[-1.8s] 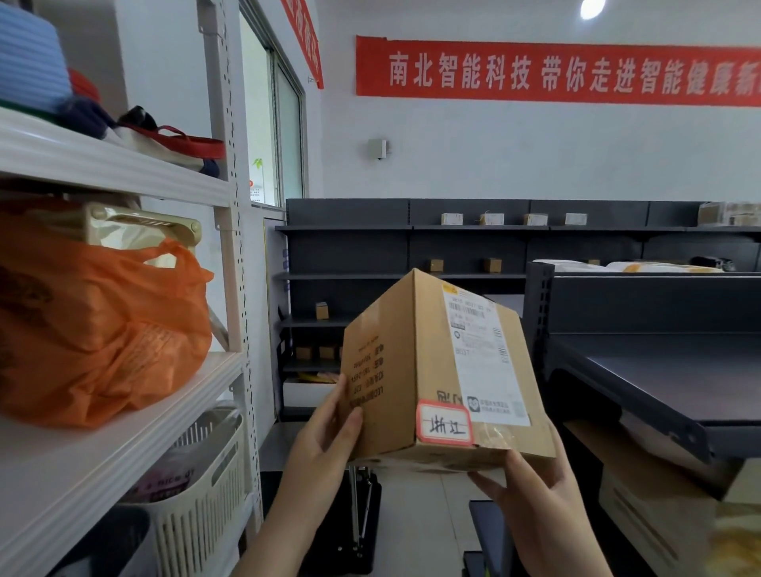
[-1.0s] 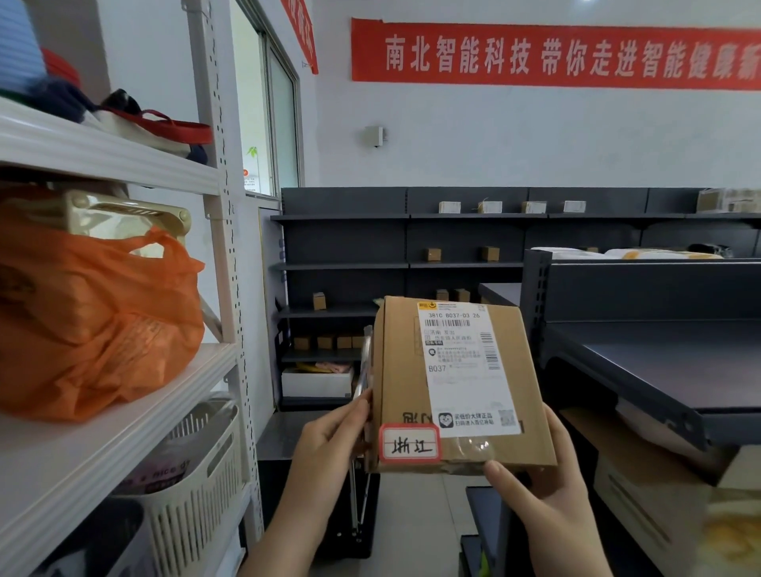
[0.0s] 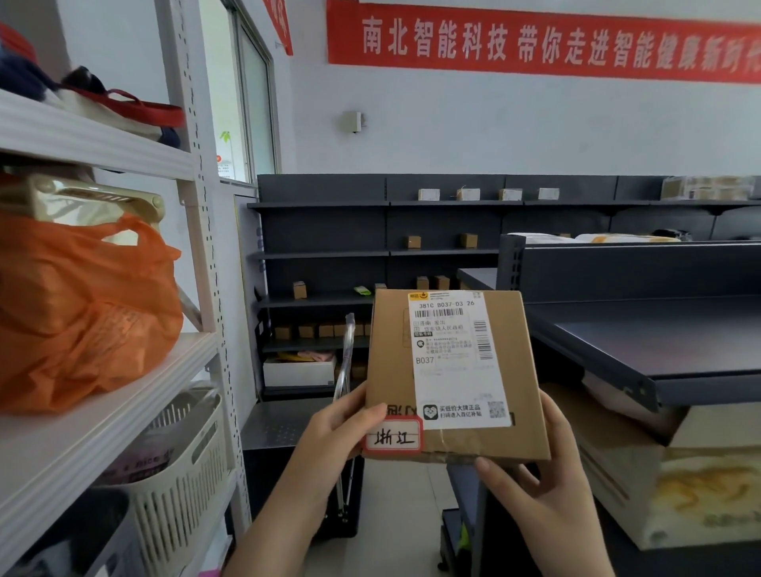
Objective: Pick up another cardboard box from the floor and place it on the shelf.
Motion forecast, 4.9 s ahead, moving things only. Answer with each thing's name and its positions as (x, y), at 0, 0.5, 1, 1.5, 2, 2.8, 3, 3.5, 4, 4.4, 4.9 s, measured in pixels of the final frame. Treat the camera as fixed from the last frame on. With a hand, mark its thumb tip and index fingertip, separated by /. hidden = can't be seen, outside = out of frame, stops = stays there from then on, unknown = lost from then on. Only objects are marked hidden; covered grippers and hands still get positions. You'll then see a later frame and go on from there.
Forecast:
brown cardboard box with shipping label: (454, 376) (527, 388) (688, 416) outside outside hidden hidden hidden hidden hidden hidden
left hand: (387, 408)/(400, 386) (426, 421)/(444, 392) (539, 439)/(553, 411) outside outside unknown
right hand: (467, 480)/(517, 385) (560, 521)/(610, 398) outside outside outside unknown

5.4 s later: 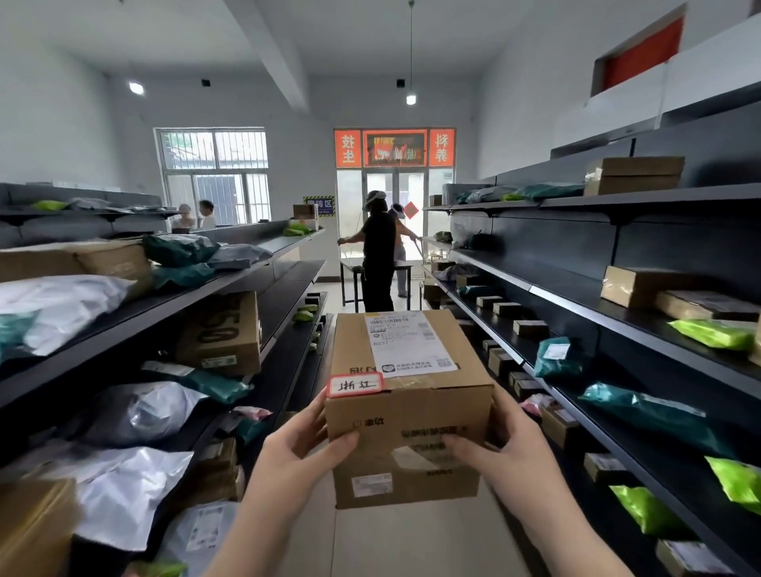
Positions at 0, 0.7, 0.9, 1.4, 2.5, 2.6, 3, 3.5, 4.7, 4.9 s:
brown cardboard box with shipping label: (407, 408) (417, 313) (418, 299) (406, 278) (402, 254) (403, 253) (402, 250) (406, 245) (459, 237) (468, 237)
left hand: (359, 447)/(341, 392) (400, 328)/(385, 309) (408, 304)/(390, 294) (391, 284)/(386, 272) (391, 259)/(391, 250) (393, 257)/(392, 250) (393, 253)/(392, 247) (396, 249)/(398, 242) (452, 238)/(455, 234) (461, 237)/(464, 233)
right hand: (442, 447)/(460, 374) (436, 328)/(444, 297) (435, 312)/(442, 284) (418, 287)/(426, 268) (410, 261)/(416, 249) (410, 259)/(416, 248) (408, 255)/(414, 245) (410, 251)/(417, 242) (460, 241)/(469, 234) (469, 241)/(478, 234)

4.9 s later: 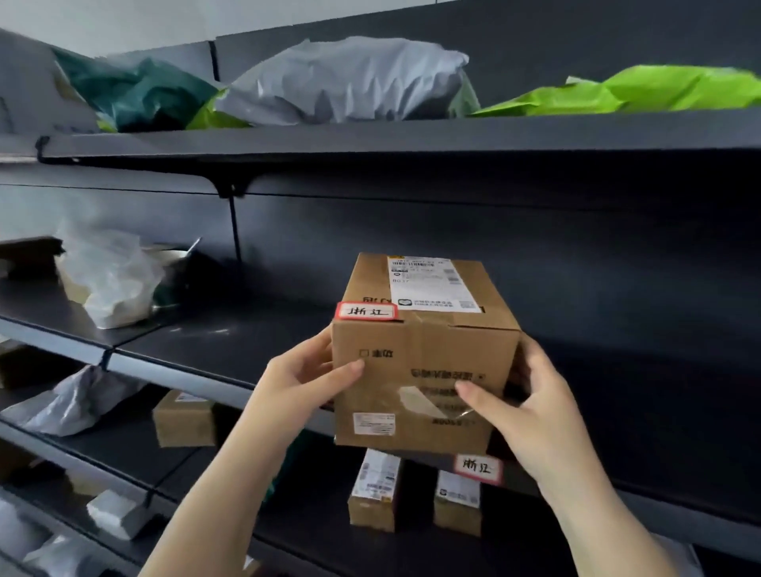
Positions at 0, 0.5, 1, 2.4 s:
brown cardboard box with shipping label: (423, 353) (482, 348) (487, 350) (493, 323)
left hand: (363, 365)/(367, 326) (428, 341)/(436, 317) (436, 343)/(443, 320) (447, 327)/(450, 302)
right hand: (453, 382)/(485, 321) (509, 372)/(540, 323) (512, 372)/(543, 331) (522, 349)/(549, 310)

